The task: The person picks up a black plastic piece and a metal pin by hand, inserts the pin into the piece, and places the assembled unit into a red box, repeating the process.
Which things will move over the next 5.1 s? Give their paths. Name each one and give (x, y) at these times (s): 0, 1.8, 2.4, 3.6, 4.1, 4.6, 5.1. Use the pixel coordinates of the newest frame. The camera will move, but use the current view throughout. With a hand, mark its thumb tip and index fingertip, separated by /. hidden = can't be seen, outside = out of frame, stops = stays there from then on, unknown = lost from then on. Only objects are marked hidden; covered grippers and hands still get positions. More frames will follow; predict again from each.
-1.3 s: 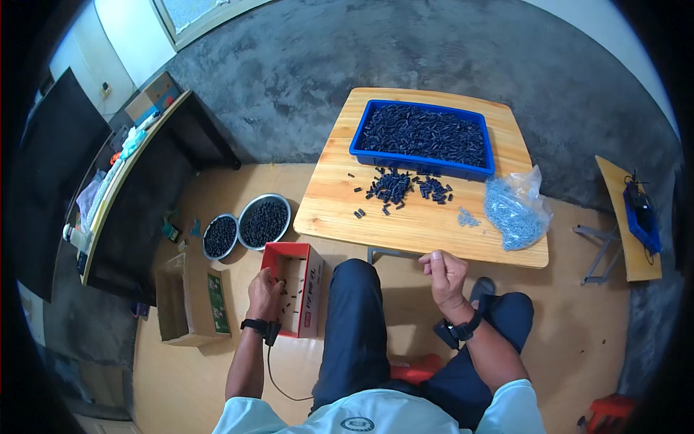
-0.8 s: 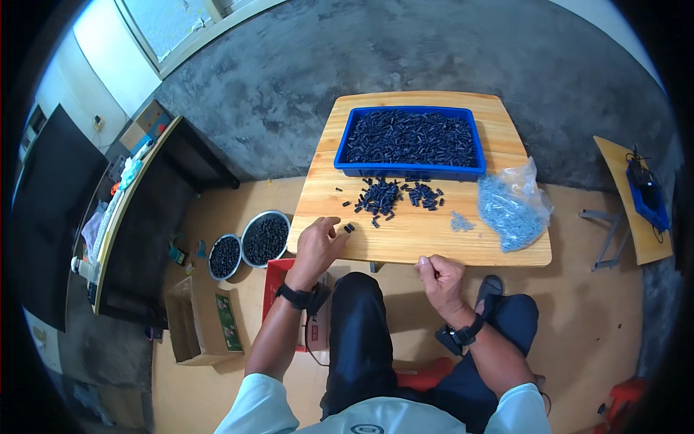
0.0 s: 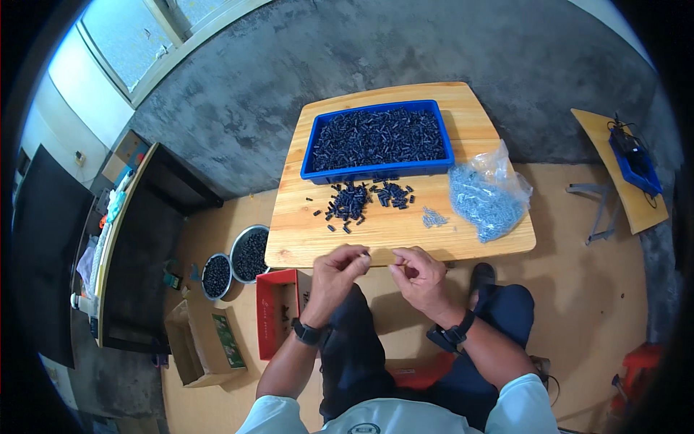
black plastic piece: (365, 254) (389, 277) (409, 255) (401, 282) (416, 282) (438, 256) (414, 262)
small metal pin: hidden hidden hidden hidden hidden (433, 256) (409, 264)
left hand: (367, 256)/(368, 251) (389, 280)/(393, 270) outside/(470, 414) (443, 230)/(444, 224) (446, 234)/(444, 233) (428, 262)/(429, 257) (407, 269)/(407, 264)
right hand: (396, 266)/(396, 255) (397, 279)/(392, 283) (410, 260)/(402, 261) (400, 286)/(399, 286) (414, 288)/(411, 285) (438, 258)/(428, 256) (418, 265)/(409, 263)

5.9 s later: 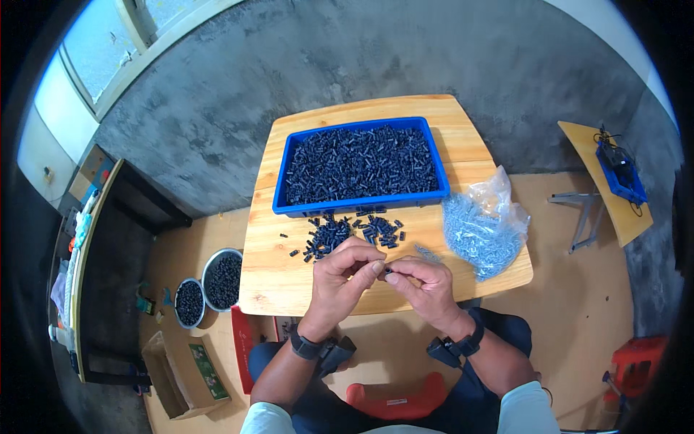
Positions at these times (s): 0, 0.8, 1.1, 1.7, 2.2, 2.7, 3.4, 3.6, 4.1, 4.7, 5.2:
black plastic piece: (387, 270) (395, 276) (393, 275) (392, 275) (394, 275) (393, 279) stops
left hand: (380, 264)/(383, 259) (390, 274)/(395, 270) (389, 274)/(393, 272) (387, 272)/(393, 272) (389, 273)/(394, 271) (386, 272)/(391, 271) (389, 276)/(394, 274) (391, 277)/(394, 274) (389, 278)/(393, 274) stops
right hand: (389, 278)/(387, 269) (395, 282)/(396, 276) (395, 282)/(395, 276) (395, 282)/(395, 276) (395, 284)/(395, 276) (396, 285)/(396, 276) (396, 285)/(397, 278) (396, 284)/(400, 277) stops

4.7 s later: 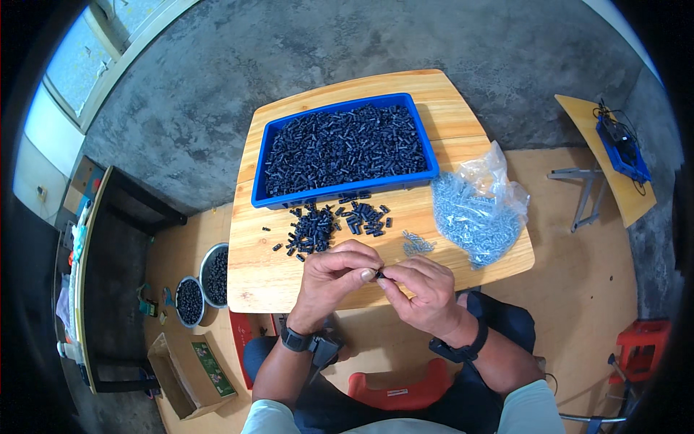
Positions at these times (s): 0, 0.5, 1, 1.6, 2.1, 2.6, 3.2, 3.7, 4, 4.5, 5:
left hand: (373, 275)/(378, 268) (375, 275)/(379, 269) (376, 276)/(379, 271) (374, 273)/(379, 269) (373, 271)/(379, 270) (377, 276)/(379, 270) (374, 274)/(384, 270) (381, 277)/(385, 274) (381, 278)/(384, 272) (376, 276)/(383, 260) (393, 281)/(394, 265)
right hand: (383, 281)/(387, 272) (386, 280)/(389, 273) (386, 279)/(389, 272) (385, 280)/(388, 270) (386, 280)/(390, 272) (388, 280)/(390, 269) (387, 285)/(388, 273) (388, 281)/(391, 272) (391, 280)/(393, 273) (390, 275)/(385, 273) (397, 274)/(392, 275)

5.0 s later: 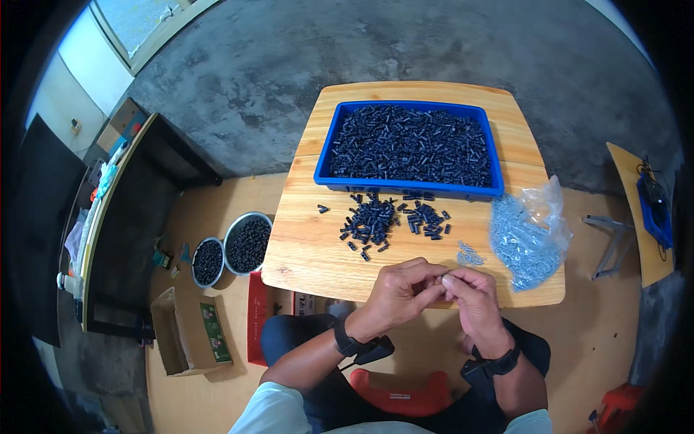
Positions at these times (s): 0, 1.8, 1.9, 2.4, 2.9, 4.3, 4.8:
black plastic piece: (440, 279) (433, 270) (432, 271) (429, 272) (421, 282) (424, 281) (427, 280)
black plastic piece: (365, 255) (404, 257) (411, 254) stops
left hand: (441, 286)/(446, 271) (396, 257)/(394, 253) (379, 245)/(377, 242) (382, 260)/(381, 257) (386, 261)/(384, 259) (411, 273)/(418, 264) (416, 279)/(423, 271)
right hand: (445, 280)/(440, 280) (435, 276)/(429, 274) (434, 276)/(429, 274) (430, 279)/(425, 277) (421, 289)/(419, 282) (427, 289)/(424, 282) (428, 288)/(427, 283)

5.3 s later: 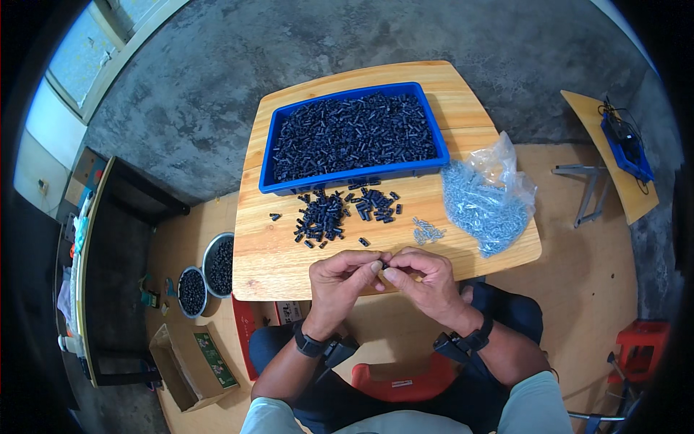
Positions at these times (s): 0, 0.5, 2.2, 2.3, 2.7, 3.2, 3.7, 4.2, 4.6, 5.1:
left hand: (375, 266)/(380, 255) (377, 266)/(382, 256) (383, 271)/(389, 257) (383, 271)/(389, 256) (394, 279)/(392, 257) (397, 281)/(394, 259) (398, 280)/(395, 261) (403, 288)/(401, 264) (403, 289)/(397, 267) (398, 286)/(394, 264)
right hand: (387, 273)/(386, 266) (389, 272)/(384, 266) (391, 273)/(383, 270) (392, 273)/(383, 270) (393, 269)/(384, 267) (396, 270)/(387, 271) (396, 274)/(387, 277) (399, 277)/(391, 281) (400, 279)/(394, 285) (400, 274)/(388, 276)

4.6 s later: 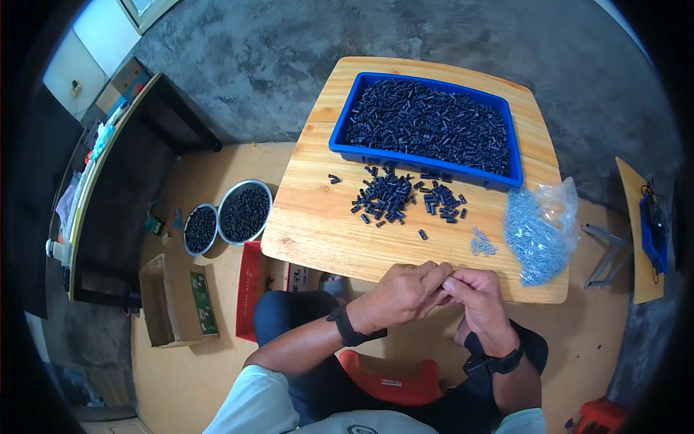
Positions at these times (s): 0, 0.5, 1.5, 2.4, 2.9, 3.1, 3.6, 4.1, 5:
black plastic piece: (439, 276) (438, 277) (428, 279) (426, 280) (424, 282) (424, 280) (427, 281) stops
left hand: (444, 293)/(449, 270) (442, 289)/(446, 266) (433, 289)/(436, 269) (432, 289)/(431, 271) (433, 290)/(430, 273) (431, 289)/(431, 268) (432, 294)/(437, 269) (435, 291)/(437, 264) (432, 289)/(433, 269)
right hand: (445, 283)/(436, 287) (448, 278)/(433, 275) (436, 281)/(421, 283) (436, 279)/(423, 282) (433, 281)/(423, 282) (434, 279)/(424, 281) (436, 281)/(425, 284) (441, 276)/(430, 281) (440, 274)/(429, 278)

